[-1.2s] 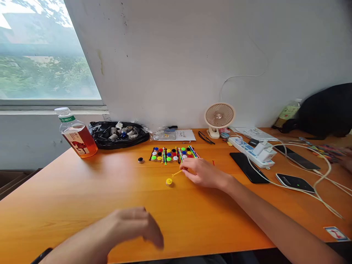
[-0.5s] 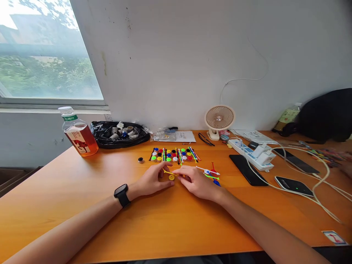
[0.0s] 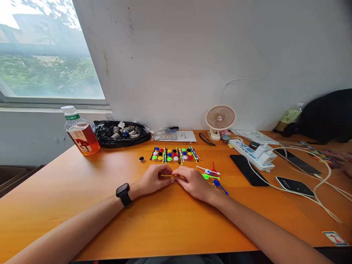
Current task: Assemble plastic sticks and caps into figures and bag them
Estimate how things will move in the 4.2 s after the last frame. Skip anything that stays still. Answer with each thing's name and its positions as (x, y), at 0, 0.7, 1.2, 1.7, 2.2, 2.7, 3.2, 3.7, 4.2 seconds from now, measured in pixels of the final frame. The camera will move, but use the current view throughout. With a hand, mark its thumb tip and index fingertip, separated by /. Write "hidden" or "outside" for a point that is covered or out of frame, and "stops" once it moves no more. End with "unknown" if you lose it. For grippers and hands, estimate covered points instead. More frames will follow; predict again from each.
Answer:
left hand: (175, 180)/(174, 177) (174, 181)/(173, 179) (173, 178)/(173, 179) (173, 179)/(172, 179) (159, 158)/(161, 158) (148, 155)/(152, 152) (150, 155)/(153, 154) (147, 155)/(148, 156) (145, 154)/(145, 156)
right hand: (176, 177)/(171, 177) (180, 178)/(174, 180) (180, 178)/(175, 181) (179, 179)/(174, 179) (181, 166)/(180, 172) (181, 171)/(182, 175) (181, 171)/(182, 177) (180, 172)/(182, 178) (177, 181)/(173, 178)

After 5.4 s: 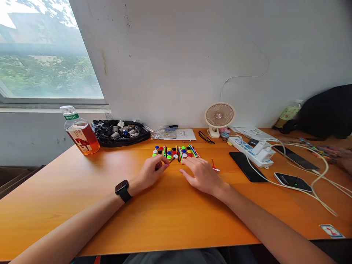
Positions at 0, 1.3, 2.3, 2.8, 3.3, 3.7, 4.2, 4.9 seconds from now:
black plastic stick: (168, 162) (174, 183) (173, 171) stops
left hand: (167, 164)/(168, 166) (171, 175)/(169, 175) (170, 174)/(170, 175) (169, 173)/(172, 173) (171, 175)/(176, 174) (172, 179)/(176, 179) (174, 181)/(177, 161) (174, 182)/(176, 160)
right hand: (182, 170)/(182, 168) (183, 181)/(181, 183) (180, 173)/(177, 176) (181, 172)/(178, 176) (183, 175)/(180, 178) (184, 175)/(182, 180) (180, 169)/(177, 166) (194, 151)/(198, 161)

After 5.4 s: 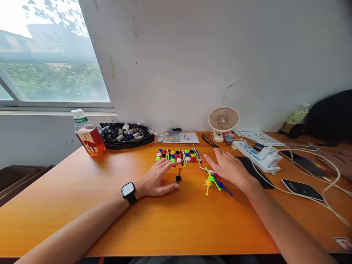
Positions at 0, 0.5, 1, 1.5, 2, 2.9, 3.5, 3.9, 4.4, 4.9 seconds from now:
yellow plastic stick: (208, 184) (214, 191) (202, 185) (194, 185) (185, 184) (190, 192) (185, 188) (189, 188) stops
yellow plastic cap: (208, 183) hidden hidden hidden hidden hidden (188, 183) (189, 185) (190, 188) (190, 188)
black plastic stick: (179, 175) (179, 175) (179, 175) (174, 179) (173, 179) (170, 179) (168, 181) (171, 180) stops
black plastic cap: (178, 178) (178, 178) (178, 178) hidden hidden hidden (170, 181) stops
bunch of colorful stick-and-cap figures: (215, 180) (207, 179) (194, 179) (182, 180) stops
white stick-and-cap figure: (210, 172) (199, 174) (186, 177) hidden hidden (181, 180) (179, 180) stops
left hand: (178, 187)/(180, 165) (178, 187)/(180, 166) (179, 188)/(181, 168) (177, 183)/(182, 176) (178, 189)/(180, 178) (178, 183)/(178, 181) (178, 186)/(177, 180) (173, 174)/(175, 171) (155, 137)/(158, 129) (157, 119)/(158, 119)
right hand: (205, 158)/(214, 157) (211, 188)/(208, 180) (198, 185)/(186, 176) (187, 180)/(183, 179) (183, 187)/(179, 179) (182, 186)/(177, 176) (180, 190)/(178, 177) (180, 183)/(179, 175) (185, 175)/(181, 170) (187, 166)/(183, 163)

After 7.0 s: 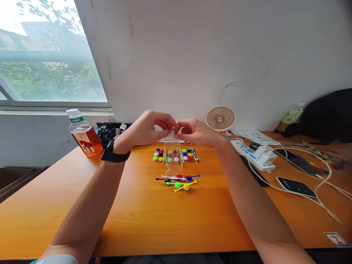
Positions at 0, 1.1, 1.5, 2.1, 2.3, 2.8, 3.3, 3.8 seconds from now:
clear plastic bag: (173, 153) (173, 138) (170, 140) (174, 133) (172, 135) (156, 138) (160, 137) (161, 138)
left hand: (171, 131)/(178, 128) (174, 152)/(187, 134) (171, 151)/(181, 137) (180, 144)/(181, 109) (173, 141)/(182, 114) (155, 143)/(159, 130) (160, 144)/(167, 133) (159, 145)/(167, 134)
right hand: (174, 137)/(176, 136) (177, 158)/(165, 151) (176, 149)/(169, 149) (178, 123)/(172, 122) (178, 123)/(171, 124) (180, 153)/(180, 153) (175, 179)/(176, 176) (180, 179)/(177, 176)

